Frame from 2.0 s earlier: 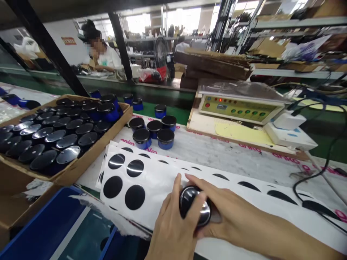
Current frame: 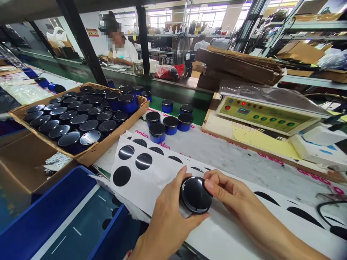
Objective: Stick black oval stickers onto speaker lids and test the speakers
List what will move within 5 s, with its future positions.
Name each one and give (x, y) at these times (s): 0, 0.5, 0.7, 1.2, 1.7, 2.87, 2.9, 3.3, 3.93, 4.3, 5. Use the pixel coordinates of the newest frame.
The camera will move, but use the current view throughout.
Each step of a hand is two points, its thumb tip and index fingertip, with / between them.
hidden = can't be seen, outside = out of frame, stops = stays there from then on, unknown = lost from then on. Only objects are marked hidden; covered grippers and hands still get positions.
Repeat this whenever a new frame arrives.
blue speaker with black lid: (195, 196) (193, 195) (194, 195) (194, 195) (195, 196) (188, 108) stops
blue speaker with black lid: (157, 132) (157, 132) (157, 132) (157, 132) (157, 132) (120, 144) (120, 143) (120, 143) (202, 200) stops
black oval sticker: (144, 161) (144, 161) (144, 161) (144, 161) (144, 161) (136, 162) (136, 162) (159, 172) (215, 196) (208, 199) (207, 199)
left hand: (199, 214)/(185, 167) (200, 212)/(187, 168) (202, 210)/(186, 168) (202, 210)/(187, 169) (200, 209)/(201, 182) (106, 138)/(114, 135) (106, 139)/(114, 135) (114, 136)/(117, 136) (214, 222)/(195, 168) stops
right hand: (205, 182)/(211, 195) (201, 182)/(211, 197) (199, 181)/(210, 197) (200, 181)/(210, 196) (213, 189)/(214, 175) (137, 169)/(134, 156) (136, 172)/(132, 159) (145, 171)/(141, 179) (218, 180)/(220, 193) (211, 184)/(218, 197) (209, 180)/(217, 194)

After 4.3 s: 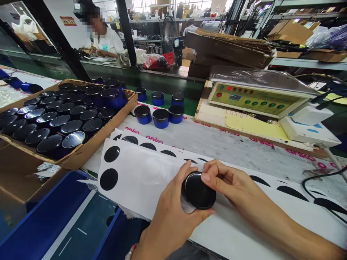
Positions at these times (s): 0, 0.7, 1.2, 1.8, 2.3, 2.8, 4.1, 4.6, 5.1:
blue speaker with black lid: (197, 191) (198, 190) (199, 190) (198, 187) (184, 99) (179, 97) stops
blue speaker with black lid: (176, 114) (176, 114) (176, 114) (176, 114) (176, 114) (176, 114) (211, 189) (211, 198) (213, 199)
black oval sticker: (109, 179) (109, 179) (109, 179) (109, 179) (109, 179) (104, 179) (269, 200) (222, 199) (219, 198)
left hand: (209, 209)/(187, 161) (209, 209)/(188, 162) (210, 209)/(191, 164) (205, 207)/(212, 179) (111, 184)/(100, 171) (114, 182)/(114, 171) (214, 200)/(223, 163) (213, 214)/(204, 173) (211, 209)/(206, 174)
right hand: (203, 175)/(211, 187) (202, 171)/(210, 184) (203, 177)/(212, 187) (205, 229)/(187, 170) (176, 93)/(179, 90) (144, 213)/(126, 191) (265, 173)/(259, 185) (224, 178)/(228, 195) (221, 179)/(229, 195)

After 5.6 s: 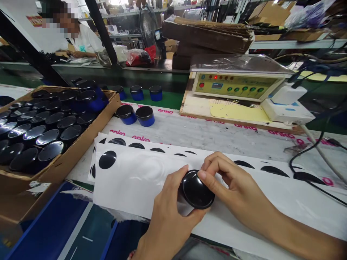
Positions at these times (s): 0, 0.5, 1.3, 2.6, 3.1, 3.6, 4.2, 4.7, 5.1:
blue speaker with black lid: (196, 189) (196, 189) (172, 114) (158, 87) stops
blue speaker with black lid: (145, 116) (145, 116) (145, 116) (145, 116) (145, 116) (156, 118) (196, 190) (197, 193) (199, 192)
black oval sticker: (198, 188) (197, 189) (174, 115) hidden hidden hidden hidden hidden hidden
black oval sticker: (107, 160) (107, 160) (107, 160) outside (188, 150) (208, 144) (205, 188) stops
left hand: (200, 200)/(187, 166) (197, 200)/(185, 167) (139, 172)/(126, 150) outside (178, 169)/(190, 170) (163, 124)/(156, 106) (204, 204)/(187, 162) (206, 203)/(192, 165) (206, 202)/(192, 164)
right hand: (201, 170)/(210, 184) (204, 178)/(210, 188) (172, 129)/(168, 107) (163, 200)/(154, 185) (190, 145)/(186, 138) (232, 144)/(223, 129) (217, 175)/(220, 187) (209, 174)/(220, 187) (209, 175)/(222, 190)

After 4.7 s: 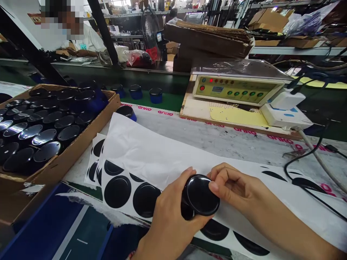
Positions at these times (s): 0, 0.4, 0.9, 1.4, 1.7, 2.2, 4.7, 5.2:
blue speaker with black lid: (195, 197) (198, 196) (198, 196) (202, 195) (201, 193) (162, 89) (165, 91) (165, 91)
nearly empty white sticker sheet: (201, 166) (201, 166) (201, 166) (201, 166) (201, 166) (188, 171) hidden hidden
white sheet full of black stickers: (149, 199) (149, 199) (149, 199) (149, 199) (149, 199) (149, 199) (191, 186) (259, 194)
left hand: (204, 208)/(192, 169) (205, 207)/(192, 168) (204, 204)/(192, 169) (201, 202)/(197, 171) (200, 204)/(213, 180) (176, 185)/(150, 151) unknown
right hand: (209, 180)/(219, 193) (209, 180)/(221, 196) (209, 180)/(223, 196) (206, 184)/(238, 193) (221, 225)/(195, 168) (157, 99)/(159, 90) outside/(333, 179) (331, 117)/(329, 111)

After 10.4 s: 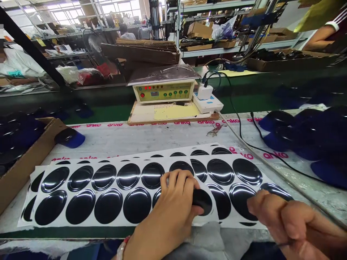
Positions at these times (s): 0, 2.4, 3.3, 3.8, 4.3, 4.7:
blue speaker with black lid: (69, 138) (161, 189) (174, 198) stops
black oval sticker: (202, 202) (202, 196) (178, 195) (176, 195) (176, 196) (179, 195)
left hand: (193, 206)/(198, 192) (156, 197)/(155, 163) (178, 208)/(160, 168) (176, 206)/(159, 168) (175, 204)/(157, 168) (172, 206)/(170, 171)
right hand: (283, 233)/(271, 234) (208, 192)/(211, 201) (172, 182)/(175, 193) (172, 184)/(175, 195) (171, 185)/(174, 198) (186, 183)/(207, 203)

